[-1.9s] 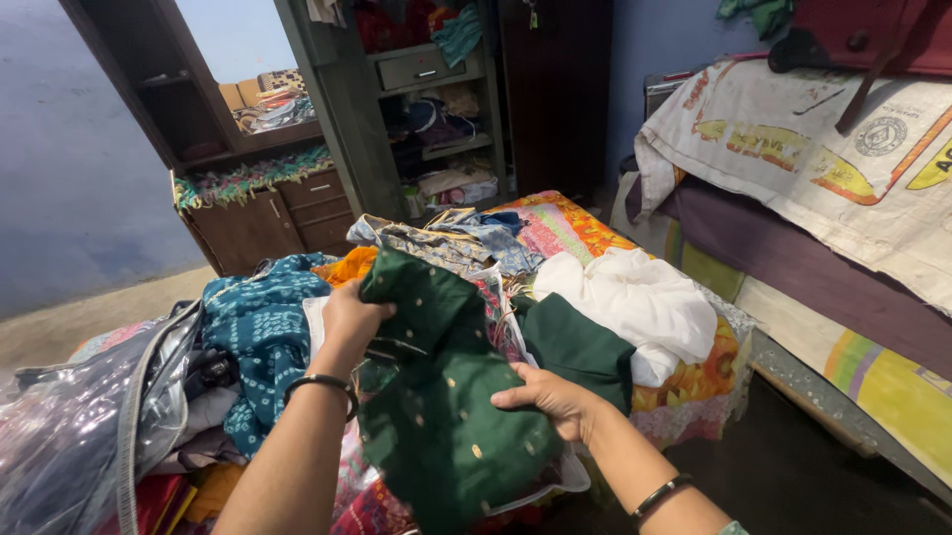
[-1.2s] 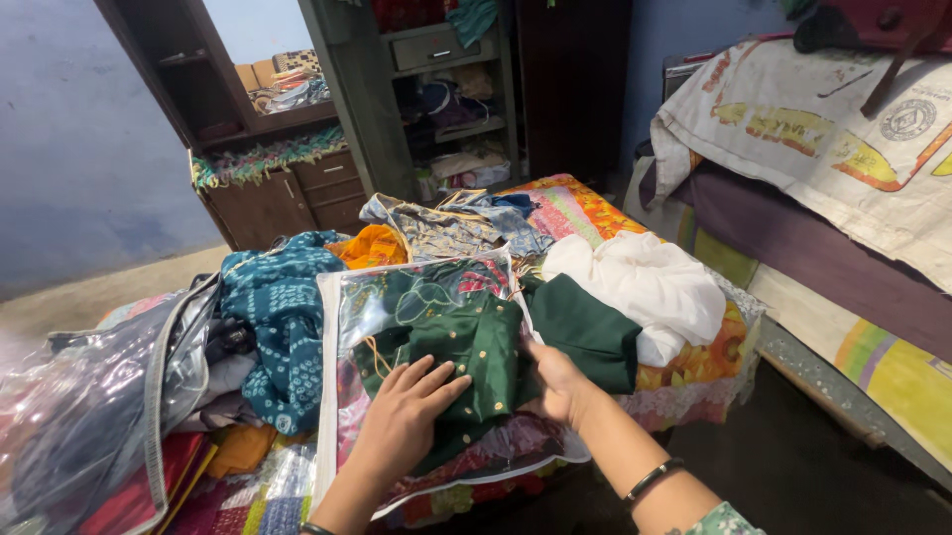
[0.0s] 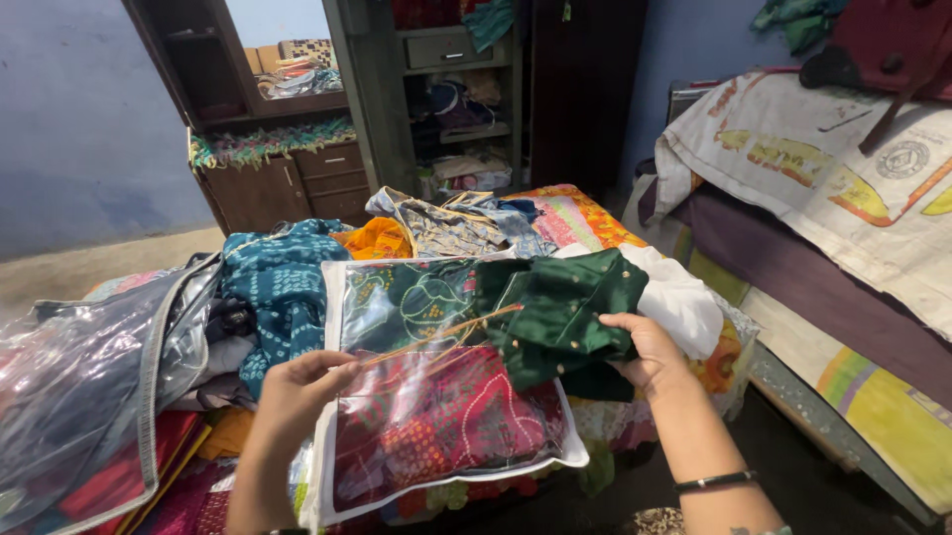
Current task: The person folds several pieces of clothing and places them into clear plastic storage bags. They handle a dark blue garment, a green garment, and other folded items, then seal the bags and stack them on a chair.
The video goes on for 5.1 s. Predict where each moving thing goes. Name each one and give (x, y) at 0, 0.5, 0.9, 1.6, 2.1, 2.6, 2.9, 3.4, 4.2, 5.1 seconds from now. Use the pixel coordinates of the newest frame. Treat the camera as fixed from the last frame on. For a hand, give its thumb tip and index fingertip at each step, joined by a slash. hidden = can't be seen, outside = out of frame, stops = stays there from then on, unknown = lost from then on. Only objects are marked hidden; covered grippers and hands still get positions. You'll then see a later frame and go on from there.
green blouse with gold dots and strings: (565, 315) (591, 304) (519, 346) (500, 370) (494, 363) (478, 356) (471, 349) (429, 338) (348, 378) (365, 353)
clear white-trimmed zip bag with red and green sari: (439, 386) (439, 386) (439, 386) (439, 386) (439, 386) (439, 386) (439, 386) (439, 386) (459, 375) (408, 303)
left hand: (352, 369)/(356, 367) (209, 314)/(212, 314) (391, 155)/(390, 168) (495, 343)/(490, 334) (478, 357)/(471, 345) (448, 353)/(438, 347) (476, 360)/(445, 358) (455, 361)/(406, 342) (341, 372)/(336, 360) (377, 368)/(344, 356)
right hand: (604, 316)/(593, 309) (620, 316)/(613, 309) (548, 345)/(537, 338) (532, 351)/(518, 349) (516, 366)/(520, 342) (517, 360)/(523, 338) (504, 376)/(520, 326) (465, 412)/(462, 357) (523, 362)/(533, 353) (527, 328)/(533, 314)

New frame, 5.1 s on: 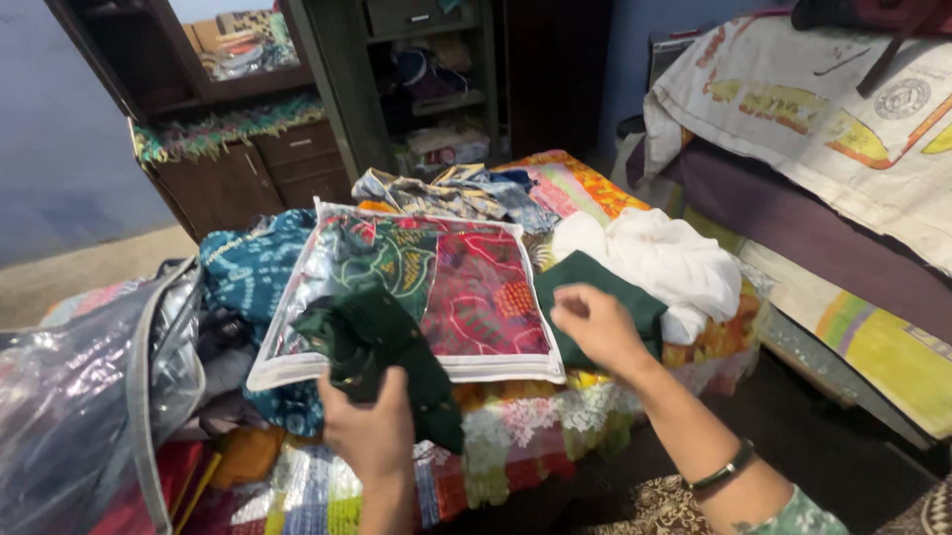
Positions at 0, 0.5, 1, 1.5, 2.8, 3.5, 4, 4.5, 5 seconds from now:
green blouse with gold dots and strings: (379, 354) (378, 352) (380, 336) (405, 338) (621, 262) stops
clear white-trimmed zip bag with red and green sari: (419, 294) (423, 293) (444, 295) (436, 293) (443, 308) (433, 299) (436, 303) (430, 299) (438, 297)
left hand: (395, 368)/(356, 359) (377, 361)/(356, 338) (377, 352)/(371, 330) (399, 342)/(394, 327) (578, 354)/(579, 328) (573, 335)/(563, 340) (528, 344)/(517, 349) (390, 366)/(379, 369) (361, 354)/(329, 355)
right hand: (546, 308)/(549, 292) (555, 368)/(561, 365) (576, 330)/(582, 335) (575, 335)/(577, 338) (584, 345)/(586, 343) (581, 348)/(589, 341) (581, 357)/(585, 346) (579, 360)/(584, 348) (585, 343)/(590, 348)

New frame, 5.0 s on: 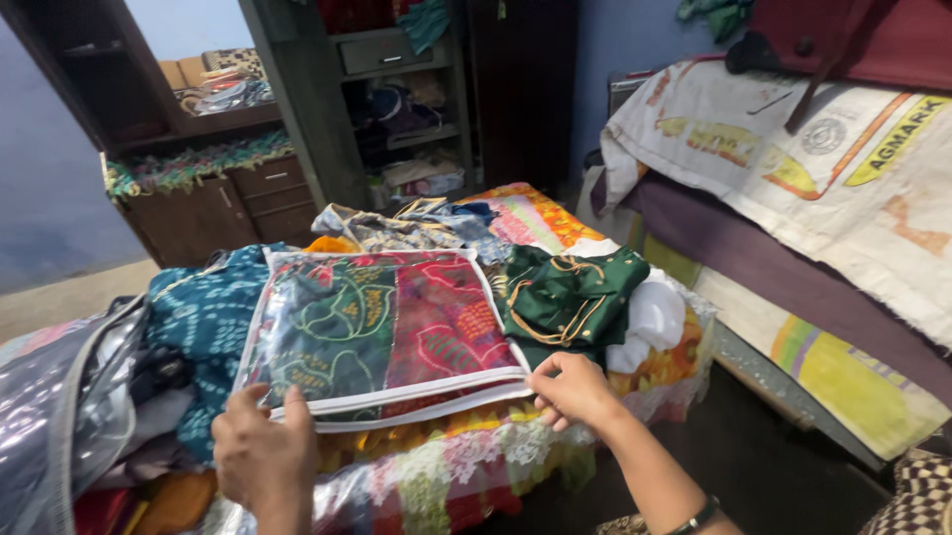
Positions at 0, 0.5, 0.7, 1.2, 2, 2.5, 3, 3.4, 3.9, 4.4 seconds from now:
green blouse with gold dots and strings: (568, 294) (568, 294) (568, 281) (566, 290) (587, 288) (484, 364) (441, 393) (416, 378) (376, 393) (390, 409)
left hand: (301, 390)/(269, 391) (605, 341)/(587, 286) (624, 345)/(603, 272) (617, 339)/(596, 277) (594, 321)/(589, 302) (468, 370)/(421, 347) (410, 418)/(373, 368) (437, 400)/(377, 367) (366, 398)/(320, 367) (376, 418)/(344, 372)
right hand: (533, 373)/(539, 378) (668, 296)/(653, 304) (665, 298)/(647, 307) (663, 293)/(641, 302) (639, 290)/(604, 287) (522, 363)/(499, 358) (479, 389)/(476, 346) (423, 450)/(428, 361) (471, 383)/(454, 358) (460, 369)/(452, 354)

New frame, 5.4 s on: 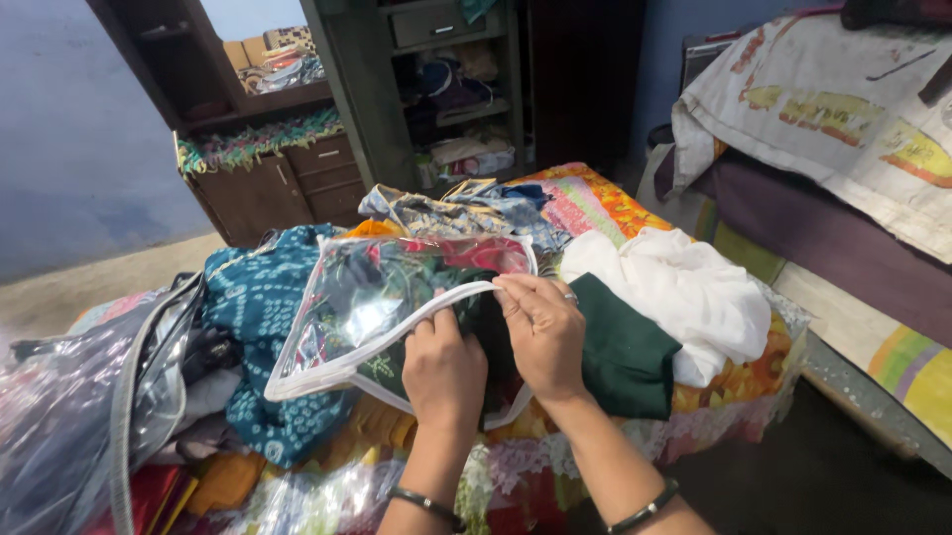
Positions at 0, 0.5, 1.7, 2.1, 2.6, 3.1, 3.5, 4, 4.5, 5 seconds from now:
left hand: (464, 334)/(442, 298) (445, 276)/(412, 254) (497, 318)/(476, 274) (463, 384)/(434, 330) (333, 427)/(319, 428) (317, 404)/(332, 411) (320, 400)/(325, 419) (340, 408)/(328, 404) (346, 409)/(341, 410) (330, 394)/(343, 405)
right hand: (499, 291)/(497, 279) (495, 297)/(493, 282) (487, 347)/(486, 339) (500, 387)/(496, 375) (436, 436)/(434, 420) (379, 452)/(392, 400) (364, 425)/(384, 412) (360, 421)/(366, 409) (344, 423)/(349, 402) (346, 406)/(354, 402)

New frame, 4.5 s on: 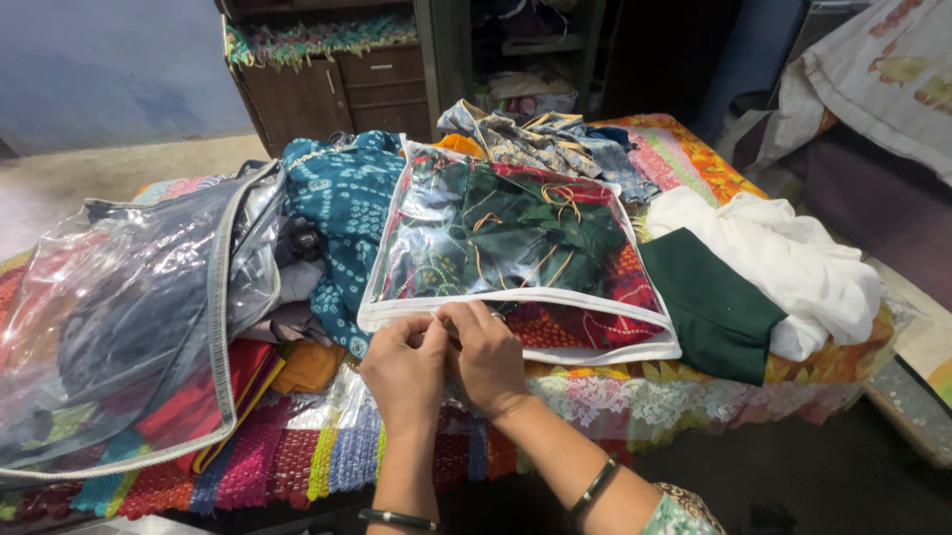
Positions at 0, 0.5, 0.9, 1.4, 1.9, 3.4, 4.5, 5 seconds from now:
green blouse with gold dots and strings: (533, 232) (533, 232) (533, 232) (533, 232) (533, 232) (534, 252) (562, 299) hidden
clear white-trimmed zip bag with red and green sari: (513, 253) (513, 252) (510, 250) (505, 246) (510, 248) (505, 257) (536, 324) outside
left hand: (438, 320)/(428, 320) (420, 303)/(428, 317) (415, 301)/(423, 311) (404, 301)/(411, 313) (389, 310)/(382, 323) (415, 247)/(362, 238) (425, 347)/(436, 337) unknown
right hand: (436, 332)/(445, 313) (439, 317)/(445, 315) (448, 316)/(455, 316) (568, 323)/(582, 329) (694, 338)/(698, 345) (613, 283)/(643, 268) (707, 330)/(659, 282) (454, 503)/(337, 378)

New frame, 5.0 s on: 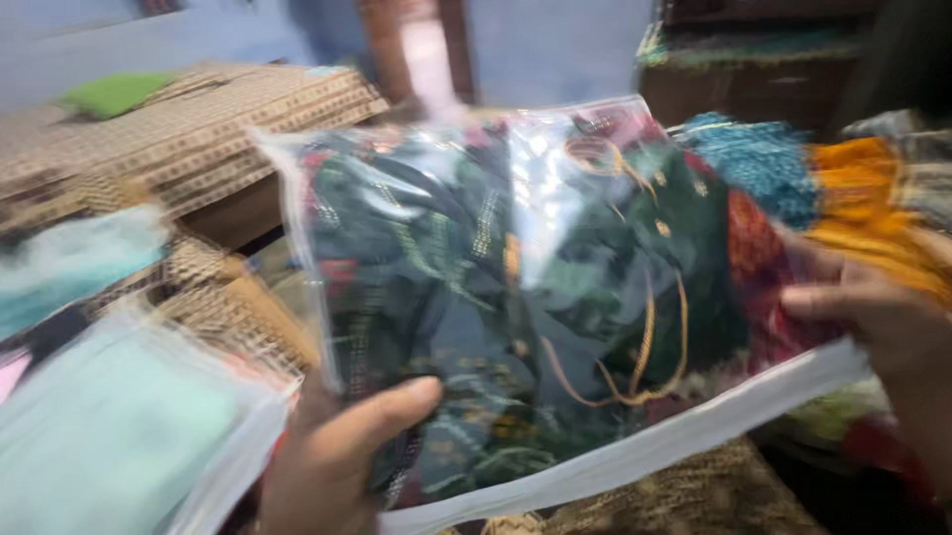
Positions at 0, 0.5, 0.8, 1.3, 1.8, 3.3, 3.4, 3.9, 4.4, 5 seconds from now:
green blouse with gold dots and strings: (625, 267) outside hidden hidden hidden hidden hidden hidden hidden hidden
clear white-trimmed zip bag with red and green sari: (550, 305) outside (91, 522) hidden hidden hidden hidden hidden hidden hidden
plain dark green folded cloth: outside outside outside outside outside outside outside outside (933, 165) (868, 223)
white garment: outside outside outside outside outside outside outside outside (825, 256) (781, 271)
left hand: (418, 398)/(420, 341) outside (201, 471)/(177, 427) (633, 351)/(625, 321) (728, 344)/(712, 318) outside outside outside (905, 246)/outside (931, 330)/(939, 245)
right hand: (780, 300)/(722, 235) outside/(105, 453) (258, 514)/(237, 447) (716, 364)/(705, 344) (795, 370)/(792, 356) outside outside outside outside outside

